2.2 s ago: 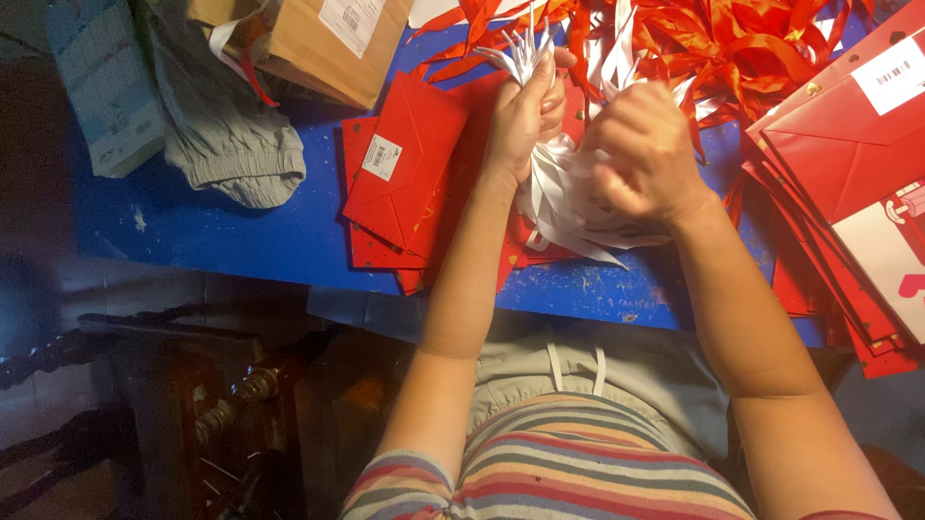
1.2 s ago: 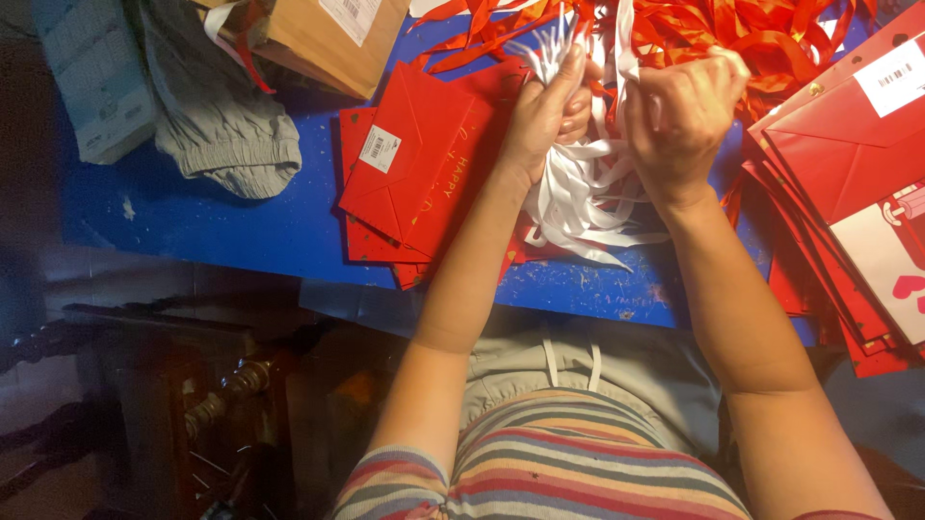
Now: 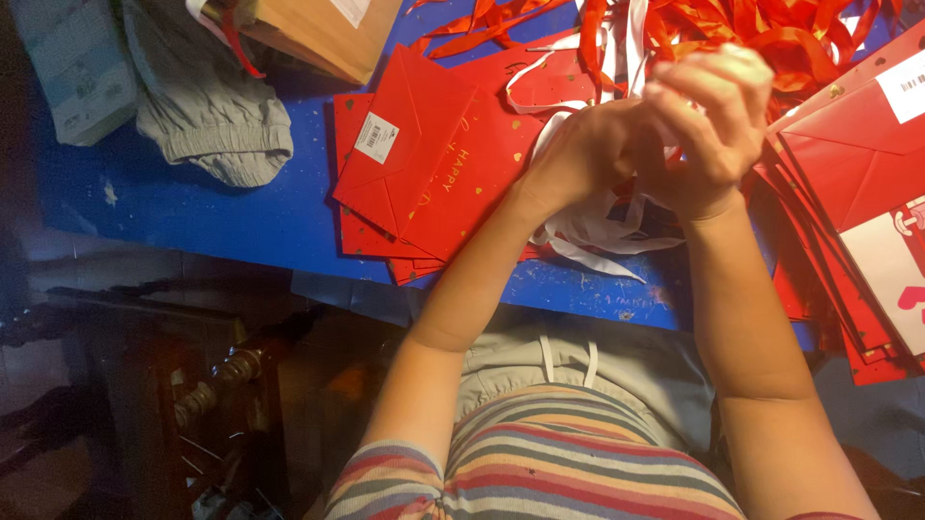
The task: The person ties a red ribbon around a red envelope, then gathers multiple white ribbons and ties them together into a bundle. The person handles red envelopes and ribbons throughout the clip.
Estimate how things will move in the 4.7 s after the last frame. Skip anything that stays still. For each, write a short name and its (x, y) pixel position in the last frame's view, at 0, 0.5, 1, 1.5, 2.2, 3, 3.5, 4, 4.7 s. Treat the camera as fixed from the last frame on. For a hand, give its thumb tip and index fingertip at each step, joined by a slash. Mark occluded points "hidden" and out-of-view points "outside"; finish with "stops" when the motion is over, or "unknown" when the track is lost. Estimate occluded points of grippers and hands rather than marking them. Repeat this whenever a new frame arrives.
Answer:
bundle of white ribbons: (593, 202) (591, 182) (566, 189) (528, 161) (418, 260) (561, 168) (568, 173) (573, 175) (560, 167)
left hand: (651, 150)/(660, 122) (637, 113)/(652, 107) (570, 81)/(585, 118) (496, 43)/(508, 56) (291, 150)/(304, 210) (603, 44)/(596, 29) (607, 43)/(629, 52) (643, 70)/(648, 68) (587, 33)/(605, 56)
right hand: (644, 119)/(662, 84) (680, 87)/(690, 45) (670, 77)/(667, 76) (554, 184)/(563, 109) (682, 74)/(679, 54) (606, 93)/(622, 61) (637, 69)/(651, 71) (647, 68)/(651, 70) (701, 55)/(695, 46)

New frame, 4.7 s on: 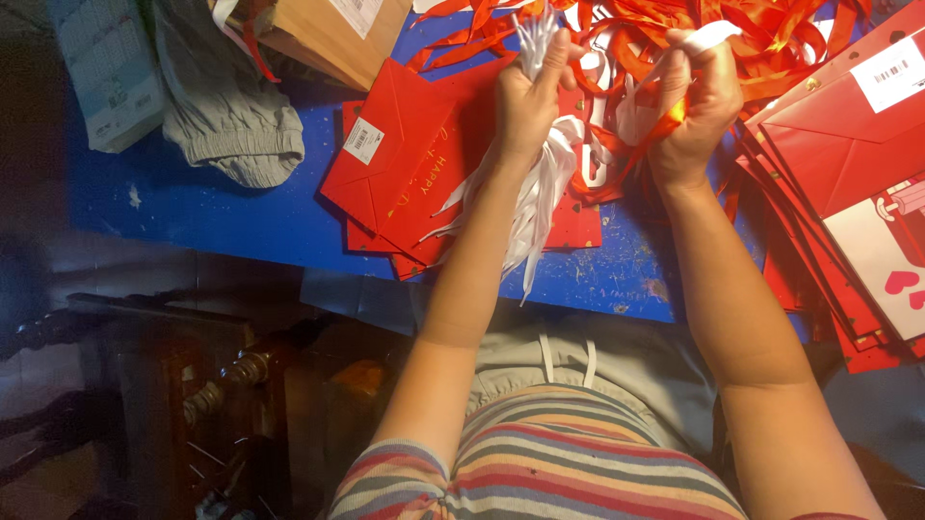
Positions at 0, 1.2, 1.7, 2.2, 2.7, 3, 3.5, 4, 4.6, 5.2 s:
bundle of white ribbons: (546, 162) (552, 160) (551, 144) (555, 155) (552, 150) (539, 161) (553, 281) (582, 194) (573, 191) (570, 183)
left hand: (565, 31)/(586, 55) (578, 58)/(604, 43) (530, 32)/(558, 2) (566, 38)/(597, 42) (549, 34)/(568, 64) (558, 89)/(568, 107) (423, 158)/(496, 194) (621, 100)/(612, 106) (613, 106)/(616, 94) (590, 82)/(589, 101)
right hand: (675, 48)/(670, 41) (625, 81)/(625, 68) (587, 103)/(600, 63) (613, 89)/(638, 29) (583, 118)/(591, 86) (571, 153)/(573, 121) (647, 109)/(647, 79) (680, 69)/(694, 38) (664, 62)/(662, 51) (617, 89)/(622, 81)

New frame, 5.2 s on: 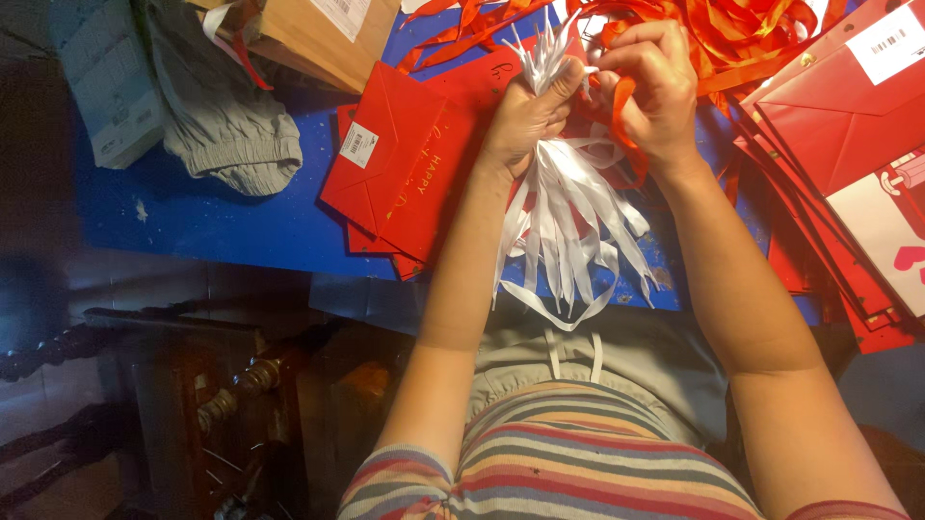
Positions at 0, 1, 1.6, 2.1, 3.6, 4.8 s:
bundle of white ribbons: (561, 173) (564, 169) (527, 192) (548, 185) (584, 225) (599, 217)
left hand: (575, 66)/(576, 87) (592, 75)/(598, 52) (469, 114)/(471, 161) (531, 72)/(575, 105) (611, 116)/(631, 144) (640, 138)/(662, 145)
right hand: (604, 72)/(609, 64) (596, 78)/(623, 35) (674, 38)/(665, 12) (668, 106)/(654, 94) (647, 213)/(660, 207) (663, 151)/(667, 138)

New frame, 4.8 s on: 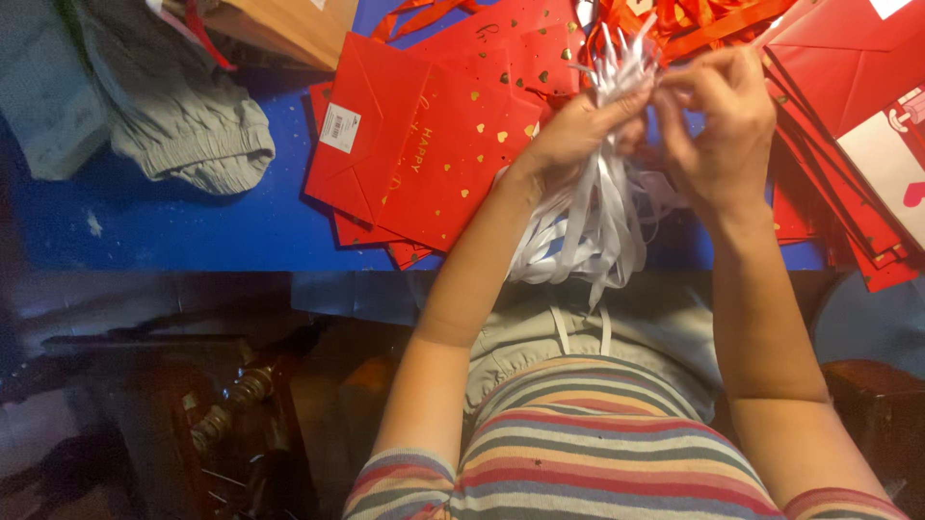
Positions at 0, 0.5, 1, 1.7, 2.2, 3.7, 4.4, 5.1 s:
bundle of white ribbons: (601, 173) (557, 165) (555, 144) (571, 147) (575, 137) (567, 110) stops
pile of red ribbons: (694, 22) (694, 22) (685, 6) outside outside outside stops
left hand: (640, 86)/(660, 93) (546, 36)/(555, 74) (533, 14)/(552, 38) (568, 18)/(598, 47) (569, 15)/(600, 43) outside outside outside
right hand: (669, 95)/(674, 81) (610, 77)/(608, 58) unknown

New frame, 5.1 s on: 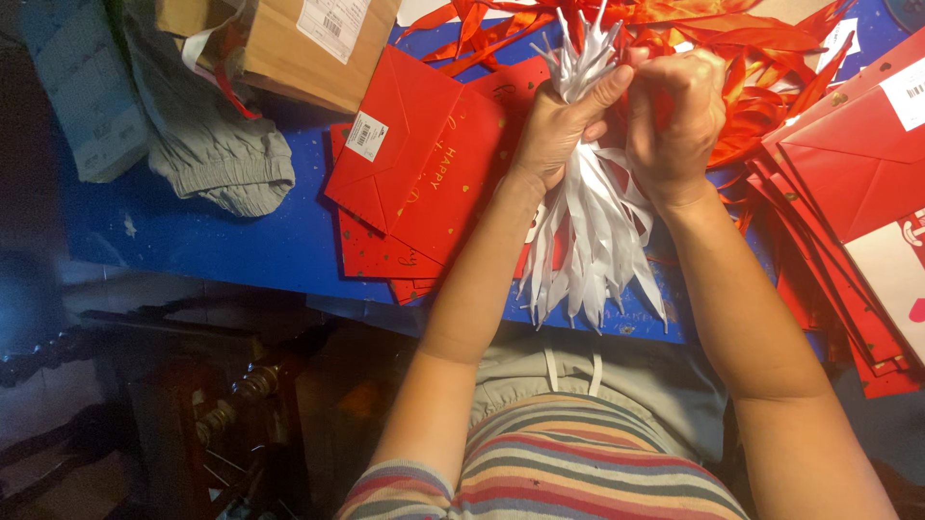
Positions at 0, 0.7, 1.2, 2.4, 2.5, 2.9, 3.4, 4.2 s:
bundle of white ribbons: (585, 181) (544, 163) (486, 203) (560, 185) (559, 187) (499, 213) (501, 219) (536, 190)
pile of red ribbons: (715, 79) (715, 79) (715, 79) (715, 79) (715, 79) (715, 79) (715, 79) (670, 104)
small bunch of red ribbons: hidden (552, 96) (524, 159) (602, 189) (603, 187) (566, 156) (540, 194) (580, 190)
left hand: (619, 76)/(628, 66) (471, 55)/(489, 68) (403, 74)/(398, 100) (618, 73)/(619, 76) (612, 75)/(602, 96) (413, 71)/(430, 122) (458, 78)/(467, 124) (579, 58)/(592, 101)
right hand: (634, 74)/(645, 68) (600, 118)/(609, 113) (743, 23)/(725, 21) (616, 93)/(622, 85) (621, 91)/(619, 79) (704, 39)/(687, 43) (652, 87)/(656, 88) (662, 84)/(670, 76)

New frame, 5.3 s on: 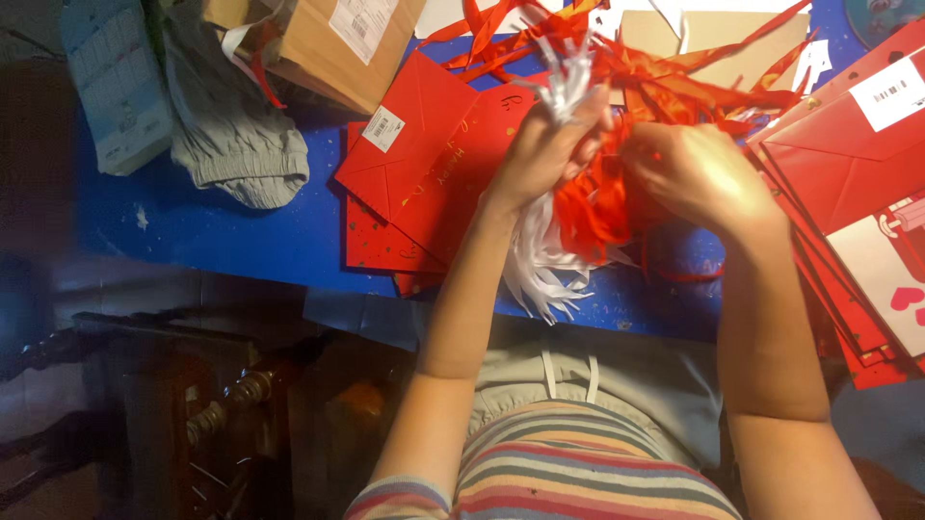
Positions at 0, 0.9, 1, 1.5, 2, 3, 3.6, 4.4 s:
bundle of white ribbons: (541, 202) (539, 194) (553, 192) (565, 194) (560, 186) (585, 199) (603, 203) (596, 204)
pile of red ribbons: (658, 130) (657, 157) stops
small bunch of red ribbons: (590, 199) (583, 208) (597, 206) (605, 206) (601, 210) (631, 183) (639, 156) (666, 165)
left hand: (598, 98)/(601, 133) (537, 69)/(569, 88) (564, 67)/(589, 80) (585, 78)/(612, 81) (534, 48)/(619, 49) (593, 90)/(625, 98) (603, 136)/(636, 105) (615, 148)/(625, 132)
right hand: (637, 148)/(639, 148) (654, 65)/(658, 55) (646, 72)/(650, 65) (661, 73)/(659, 70) (571, 121)/(572, 125) (758, 119)/(757, 119) (626, 150)/(628, 135) (639, 146)/(640, 131)

